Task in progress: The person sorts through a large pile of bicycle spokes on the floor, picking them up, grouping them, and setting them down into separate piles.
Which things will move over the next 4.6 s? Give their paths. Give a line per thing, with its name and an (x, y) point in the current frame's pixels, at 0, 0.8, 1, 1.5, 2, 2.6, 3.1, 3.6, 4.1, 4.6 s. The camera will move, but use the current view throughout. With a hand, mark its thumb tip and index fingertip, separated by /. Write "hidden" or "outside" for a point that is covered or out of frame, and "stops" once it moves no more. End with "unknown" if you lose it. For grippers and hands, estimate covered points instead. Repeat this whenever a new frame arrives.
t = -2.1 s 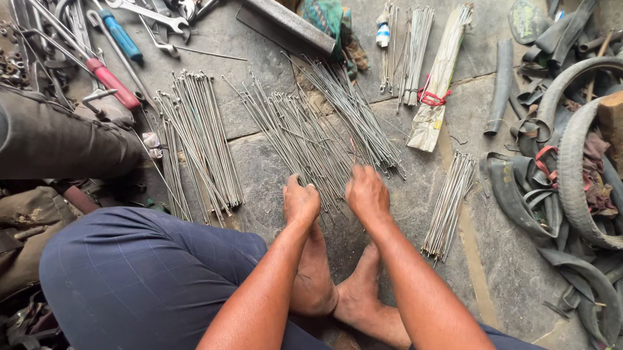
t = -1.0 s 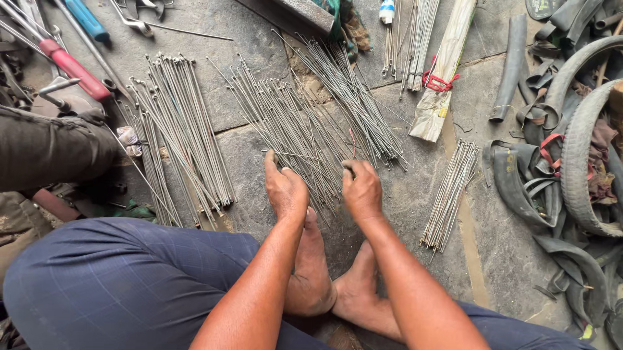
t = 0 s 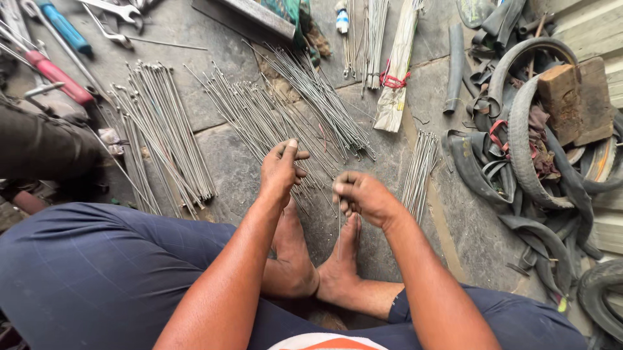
thin metal bicycle spoke: (321, 183) (335, 199) (335, 202) (321, 200) (339, 186) (370, 168) (336, 181) (322, 190) (322, 195) (310, 195)
left hand: (294, 142)/(300, 144) (304, 134)/(325, 139) (303, 136)/(325, 146) (313, 133)/(328, 153) (284, 141)/(296, 142) (362, 187)/(368, 195) (316, 139)/(333, 140) (308, 130)/(322, 145) (317, 137)/(327, 155) (285, 122)/(299, 140)
right hand: (337, 185)/(337, 188) (345, 209)/(329, 204) (339, 213)/(323, 212) (322, 212)/(313, 215) (395, 200)/(385, 190) (393, 171)/(389, 166) (338, 195)/(332, 192) (324, 203)/(314, 195) (319, 201)/(310, 198) (316, 207)/(305, 212)

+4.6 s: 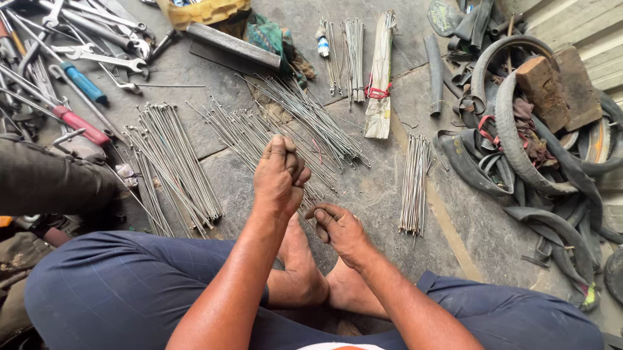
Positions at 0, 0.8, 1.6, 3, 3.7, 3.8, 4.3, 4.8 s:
thin metal bicycle spoke: (307, 199) (302, 200) (302, 210) (304, 210) (325, 203) (324, 203) (321, 207) (315, 204)
left hand: (275, 135)/(289, 149) (264, 135)/(279, 146) (262, 140)/(278, 142) (258, 124)/(274, 139) (317, 150)/(318, 172) (318, 149)/(319, 171) (297, 142)/(311, 156) (289, 145)/(300, 146)
right hand: (314, 211)/(306, 218) (313, 215)/(308, 228) (315, 216)/(303, 222) (322, 231)/(316, 247) (327, 195)/(326, 224) (326, 195)/(325, 224) (328, 195)/(316, 217) (322, 206)/(310, 206)

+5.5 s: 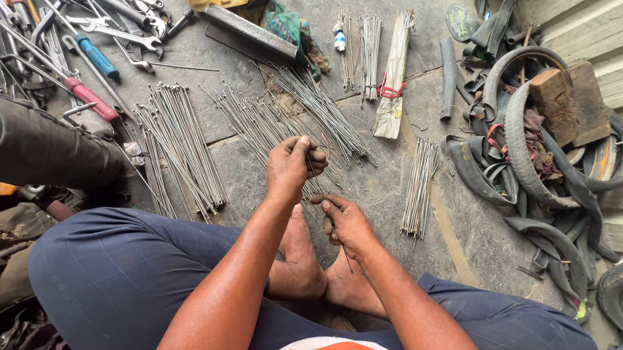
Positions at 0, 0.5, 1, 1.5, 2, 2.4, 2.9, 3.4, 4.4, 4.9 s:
thin metal bicycle spoke: (325, 206) (308, 203) (311, 185) (430, 179) hidden hidden hidden hidden hidden hidden
thin metal bicycle spoke: hidden hidden hidden hidden (312, 150) (308, 139) (297, 145) (288, 143) (331, 195) (333, 209)
long silver bicycle spoke: hidden hidden hidden hidden (314, 149) (311, 137) (302, 143) (293, 143) (375, 166) (361, 182)
left hand: (305, 136)/(315, 145) (263, 128)/(272, 134) (290, 128)/(305, 132) (283, 148)/(284, 149) (281, 159)/(277, 159) (288, 159)/(285, 161) (300, 167)/(298, 164) (295, 165)/(290, 160) (334, 186)/(338, 190) (343, 196)/(345, 200)
right hand: (324, 202)/(312, 201) (328, 223)/(314, 224) (327, 213)/(324, 207) (428, 199)/(429, 195) (344, 188)/(347, 184) (343, 178)/(347, 178) (330, 181)/(331, 174) (311, 192)/(308, 193) (372, 169)/(368, 168) (361, 199)/(353, 185)

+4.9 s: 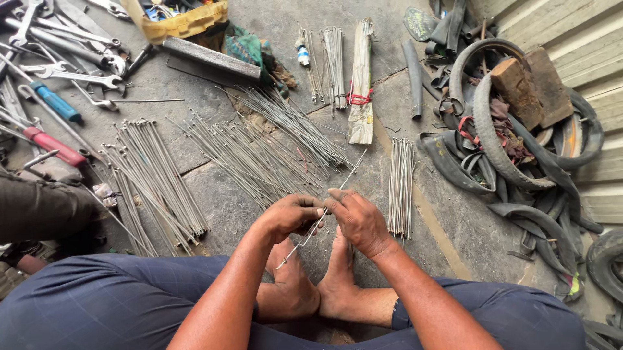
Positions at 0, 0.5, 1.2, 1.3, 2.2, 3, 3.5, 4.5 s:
thin metal bicycle spoke: (313, 224) (337, 188) (337, 195) (336, 195) (336, 181) (419, 206) hidden hidden
long silver bicycle spoke: (337, 194) (353, 187) (344, 190) (342, 190) (343, 185) (423, 194) (357, 179) (354, 129)
left hand: (323, 209)/(326, 213) (307, 196)/(313, 192) (329, 225)/(329, 224) (329, 226)/(329, 226) (331, 214)/(336, 222) (317, 217)/(317, 216) (337, 225)/(340, 219) (326, 218)/(316, 214)
right hand: (340, 211)/(329, 199) (363, 185)/(361, 182) (335, 200)/(335, 199) (333, 200)/(332, 200) (333, 195)/(331, 190) (418, 206)/(418, 201) (358, 168)/(351, 161) (352, 133)/(350, 128)

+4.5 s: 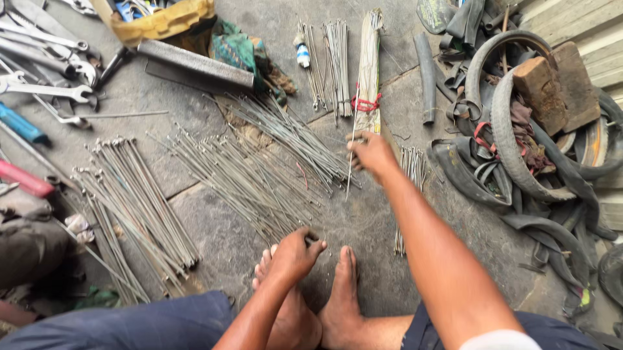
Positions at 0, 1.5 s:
long silver bicycle spoke: (352, 144) (324, 88)
left hand: (324, 243)/(313, 237) (296, 229)/(291, 228)
right hand: (350, 146)/(348, 140) (307, 186)/(306, 178)

